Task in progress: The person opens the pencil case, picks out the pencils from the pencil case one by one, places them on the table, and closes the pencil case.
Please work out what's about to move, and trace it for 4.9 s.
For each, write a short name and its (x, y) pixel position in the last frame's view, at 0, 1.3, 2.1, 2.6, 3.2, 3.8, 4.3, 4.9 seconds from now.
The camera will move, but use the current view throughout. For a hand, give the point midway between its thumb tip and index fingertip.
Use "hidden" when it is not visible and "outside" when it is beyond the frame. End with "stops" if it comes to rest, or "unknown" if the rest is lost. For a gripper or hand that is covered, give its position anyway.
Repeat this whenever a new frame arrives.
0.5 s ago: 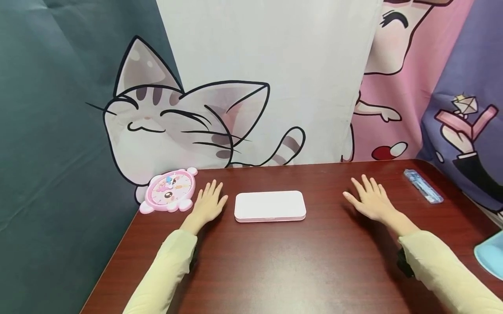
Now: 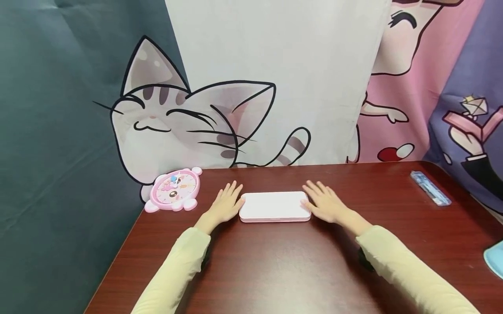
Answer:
dark blue pencil: hidden hidden hidden hidden hidden (280, 194) (320, 187) (340, 188)
left hand: (243, 193) (257, 209) (244, 192) (249, 192) (250, 202) stops
right hand: (303, 195) (276, 210) (303, 186) (304, 192) (300, 202) (310, 193) (346, 188) (366, 192)

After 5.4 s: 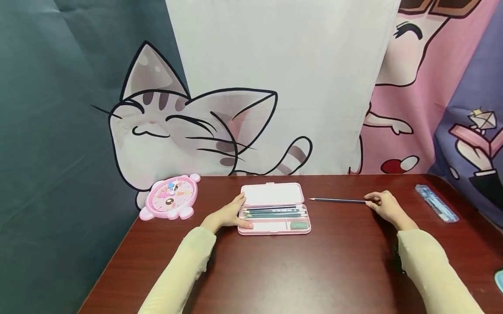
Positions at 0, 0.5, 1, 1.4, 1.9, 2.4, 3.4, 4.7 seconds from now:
dark blue pencil: hidden hidden (275, 208) (275, 208) (287, 207) (323, 203) (342, 203) (344, 203)
right hand: (367, 202) (324, 204) (296, 216) (295, 219) (306, 208) (341, 202) (365, 205) (293, 215)

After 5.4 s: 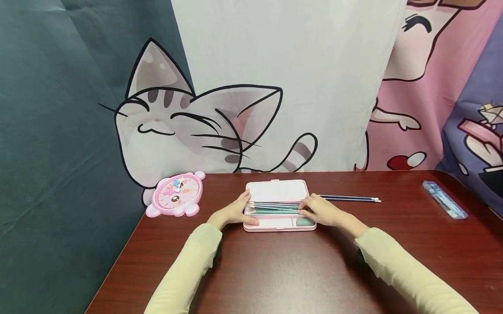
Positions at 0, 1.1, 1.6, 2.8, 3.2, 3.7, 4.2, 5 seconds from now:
dark blue pencil: (280, 205) (336, 200) (347, 202) stops
teal green pencil: hidden hidden hidden (278, 208) (278, 208) (309, 200) (347, 203) (349, 205)
right hand: (300, 213) (355, 202) (370, 207) (298, 212) (300, 209) (329, 202) (371, 205) (360, 202)

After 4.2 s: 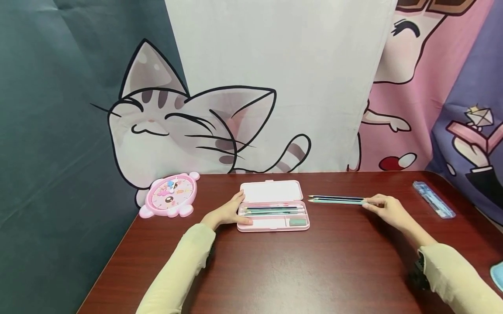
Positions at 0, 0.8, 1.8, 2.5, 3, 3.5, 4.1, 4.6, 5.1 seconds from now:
dark blue-green pencil: hidden (273, 212) (272, 210) (315, 200) (339, 205) (342, 206) stops
teal green pencil: hidden hidden hidden (272, 212) (272, 212) (272, 212) (272, 212) (273, 210) (317, 202)
right hand: (363, 205) (352, 202) (293, 208) (334, 201) (362, 207) (358, 205) (297, 210) (297, 210) (336, 205)

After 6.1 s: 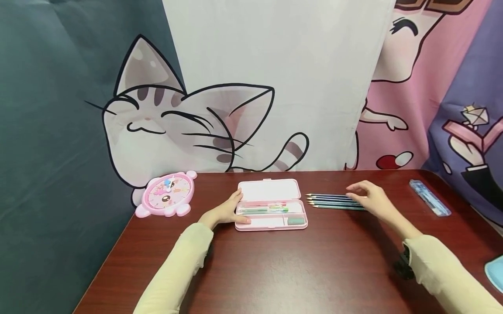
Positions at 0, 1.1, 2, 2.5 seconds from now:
light green pencil: (266, 212) (289, 208) (343, 210) (348, 212)
right hand: (348, 195) (306, 207) (364, 199) (311, 191)

